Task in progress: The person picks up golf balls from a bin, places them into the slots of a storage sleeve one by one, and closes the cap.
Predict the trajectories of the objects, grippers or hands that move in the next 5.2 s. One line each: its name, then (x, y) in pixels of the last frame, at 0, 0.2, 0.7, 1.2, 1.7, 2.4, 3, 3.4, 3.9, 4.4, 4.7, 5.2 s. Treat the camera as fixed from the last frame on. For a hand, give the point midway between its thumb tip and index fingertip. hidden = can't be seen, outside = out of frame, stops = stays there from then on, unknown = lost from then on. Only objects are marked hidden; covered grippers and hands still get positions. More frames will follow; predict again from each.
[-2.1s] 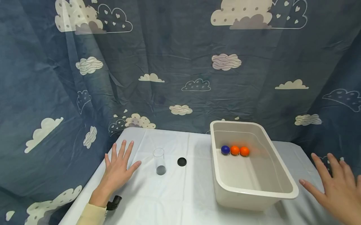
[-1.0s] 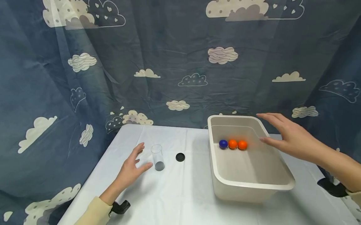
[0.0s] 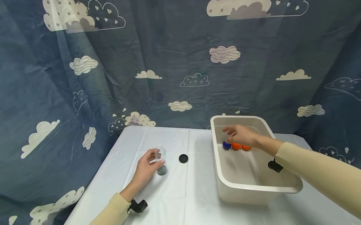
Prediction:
clear plastic storage sleeve: (161, 161) (160, 161) (158, 161) (158, 163) (159, 165) (156, 165) (154, 166) (155, 166) (157, 166) (160, 165) (163, 165) (167, 167)
blue golf ball: (227, 145) (227, 145) (227, 145) (226, 145) (223, 149) (225, 148) (226, 147) (229, 145) (232, 144) (230, 137) (227, 136) (218, 140)
left hand: (168, 155) (166, 154) (165, 154) (165, 155) (165, 157) (164, 157) (162, 158) (163, 158) (165, 158) (169, 157) (172, 157) (176, 159)
right hand: (228, 136) (228, 135) (229, 138) (227, 145) (225, 152) (228, 150) (228, 151) (231, 148) (233, 147) (231, 140) (227, 140) (219, 143)

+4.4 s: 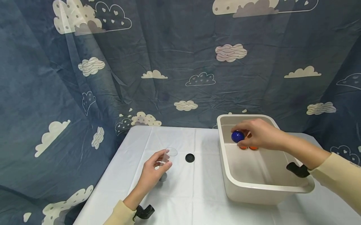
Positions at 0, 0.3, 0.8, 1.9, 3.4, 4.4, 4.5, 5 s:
clear plastic storage sleeve: (166, 164) (170, 165) (174, 166) (184, 166) (187, 167) stops
blue golf ball: (237, 136) (234, 135) (225, 140) (201, 149) (198, 153) (199, 154) (195, 160) (179, 173)
left hand: (175, 156) (179, 157) (183, 158) (194, 160) stops
right hand: (238, 140) (234, 139) (226, 142) (204, 152) (201, 156) (202, 157) (202, 157) (204, 149)

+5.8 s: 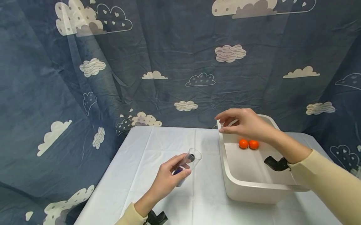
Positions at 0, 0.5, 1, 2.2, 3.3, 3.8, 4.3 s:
orange golf ball: (243, 144) (243, 144) (243, 144) (241, 143) (232, 149) (232, 146) (232, 142)
right hand: (223, 126) (234, 122) (237, 129) (247, 142) (234, 152) (234, 149) (233, 145)

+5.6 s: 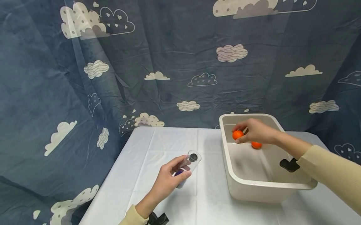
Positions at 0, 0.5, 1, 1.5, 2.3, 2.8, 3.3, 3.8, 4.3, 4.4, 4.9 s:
clear plastic storage sleeve: (187, 168) (186, 168) (187, 168) (189, 169) (192, 170) (193, 171) (194, 172) (194, 172) (193, 172) (193, 172) (190, 172)
orange golf ball: (238, 135) (237, 132) (230, 135) (222, 143) (209, 153) (205, 156) (206, 157) (193, 171) (192, 171) stops
left hand: (194, 163) (194, 163) (195, 163) (196, 163) (200, 164) (201, 166) (203, 166) (203, 166) (202, 166) stops
right hand: (238, 137) (237, 134) (229, 138) (222, 146) (209, 156) (206, 159) (207, 160) (206, 160) (214, 144) (216, 140) (234, 123)

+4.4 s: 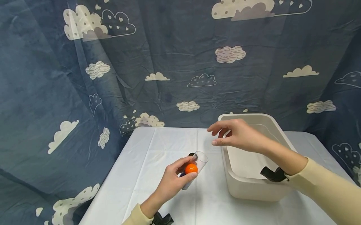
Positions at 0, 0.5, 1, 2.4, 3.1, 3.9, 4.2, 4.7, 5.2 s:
clear plastic storage sleeve: (193, 170) (190, 170) (189, 170) (188, 171) (188, 171) (183, 172) (182, 172) (185, 171) (188, 170)
orange golf ball: (191, 169) (189, 169) (188, 170) (187, 171) (187, 171) (182, 171) (182, 171) (185, 170) (187, 170)
orange golf ball: (254, 143) (254, 143) (254, 143) (254, 143) (249, 146) (234, 149) (235, 145) (237, 140) (238, 134)
left hand: (201, 164) (198, 164) (198, 165) (196, 166) (196, 166) (191, 166) (191, 166) (193, 165) (196, 164)
right hand: (215, 138) (232, 122) (242, 122) (246, 139) (247, 145) (239, 151) (240, 147) (241, 143) (241, 137)

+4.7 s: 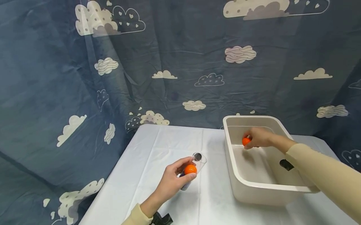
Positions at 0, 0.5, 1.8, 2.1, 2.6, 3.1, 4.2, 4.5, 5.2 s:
clear plastic storage sleeve: (191, 171) (194, 170) (196, 168) (197, 169) (198, 169) (199, 170) (184, 169) (174, 168) (169, 165)
orange golf ball: (191, 170) (193, 170) (195, 168) (196, 169) (196, 169) (198, 170) (182, 169) (173, 168) (167, 165)
orange golf ball: (246, 141) (248, 135) (239, 134) (232, 138) (219, 147) (213, 153) (188, 161) (177, 159) (170, 156)
left hand: (199, 165) (203, 165) (204, 164) (205, 164) (207, 164) (208, 165) (192, 163) (182, 162) (176, 160)
right hand: (248, 145) (249, 139) (238, 137) (231, 141) (220, 150) (213, 156) (206, 156) (198, 157) (197, 153)

